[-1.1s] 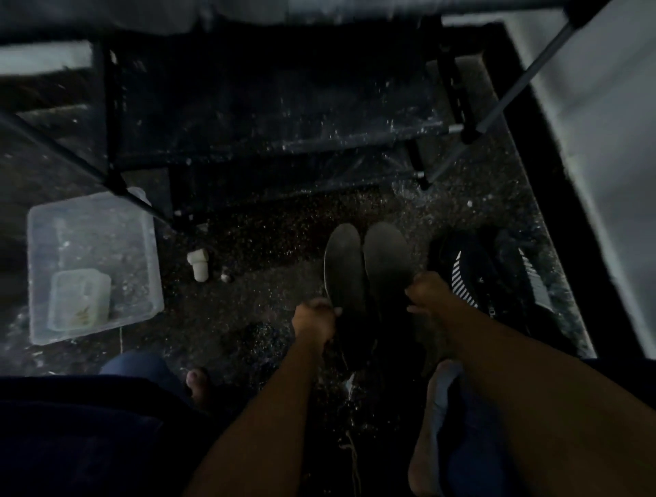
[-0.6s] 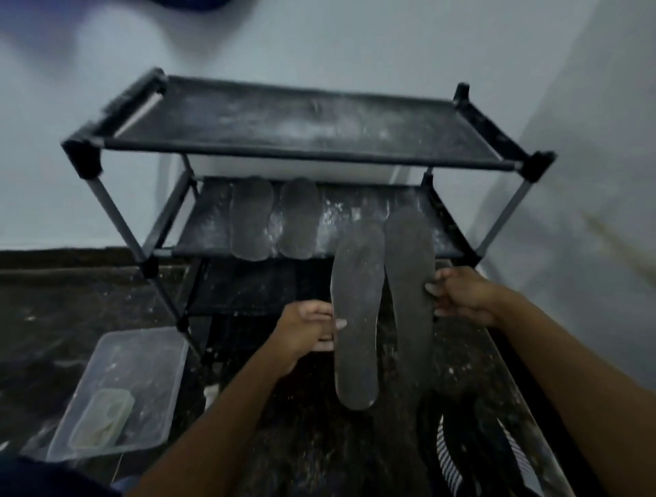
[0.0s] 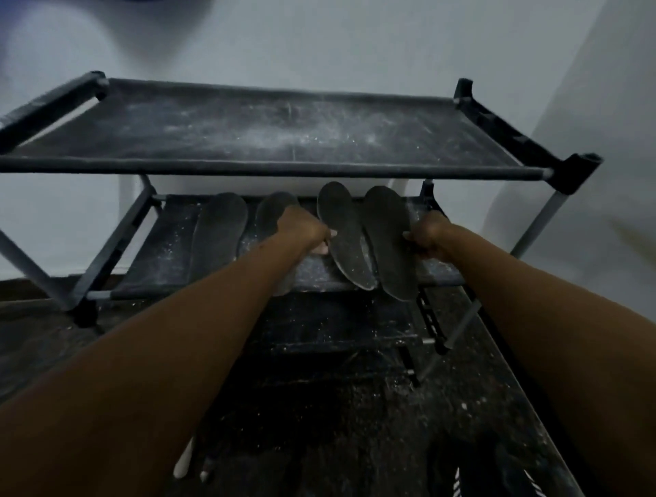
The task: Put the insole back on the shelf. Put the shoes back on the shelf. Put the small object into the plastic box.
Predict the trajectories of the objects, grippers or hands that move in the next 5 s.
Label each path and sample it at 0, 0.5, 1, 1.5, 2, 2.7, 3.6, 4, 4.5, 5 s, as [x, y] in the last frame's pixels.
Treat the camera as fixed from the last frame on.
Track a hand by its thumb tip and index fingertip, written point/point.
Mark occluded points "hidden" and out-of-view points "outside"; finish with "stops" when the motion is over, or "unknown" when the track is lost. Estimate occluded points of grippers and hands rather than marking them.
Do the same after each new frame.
black sneaker with white stripes (left shoe): [456, 473] [456, 473] [456, 473] outside outside outside [253, 58] [227, 111] [73, 60] hidden
black sneaker with white stripes (right shoe): [518, 478] [518, 478] [518, 478] outside outside outside [364, 50] [308, 112] [241, 62] hidden
left hand: [339, 236]/[329, 234] [369, 234]/[355, 225] outside outside outside outside outside [194, 51]/[218, 23] outside [134, 456]/[131, 457]
right hand: [407, 235]/[408, 237] [443, 241]/[443, 237] outside outside outside outside outside [289, 50]/[297, 33] [213, 70]/[235, 9] [159, 432]/[158, 431]

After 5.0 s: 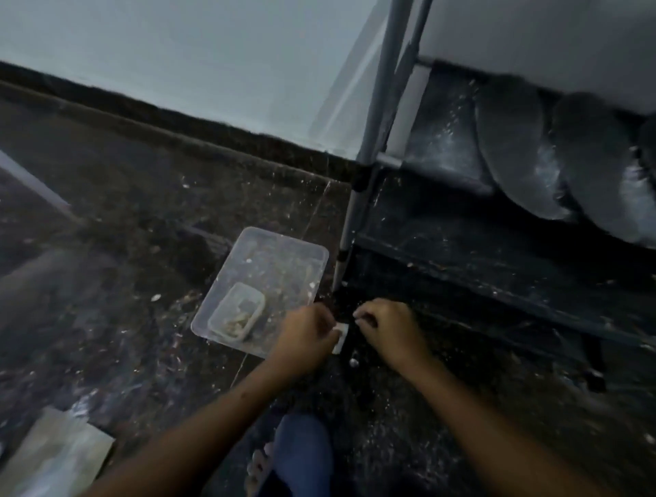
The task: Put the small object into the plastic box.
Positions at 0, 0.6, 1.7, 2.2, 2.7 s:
small white cylinder: [341, 329] [338, 328] [280, 309] stops
small white cylinder: [337, 345] [337, 344] [274, 321] [272, 325] [270, 328]
left hand: [335, 329]/[332, 329] [339, 341]/[330, 341] [271, 316]/[267, 319] [268, 330]/[270, 327] [325, 352]/[333, 340]
right hand: [357, 318]/[353, 316] [338, 326]/[336, 315] [281, 305]/[275, 299] [280, 308]/[272, 293] [351, 359]/[353, 351]

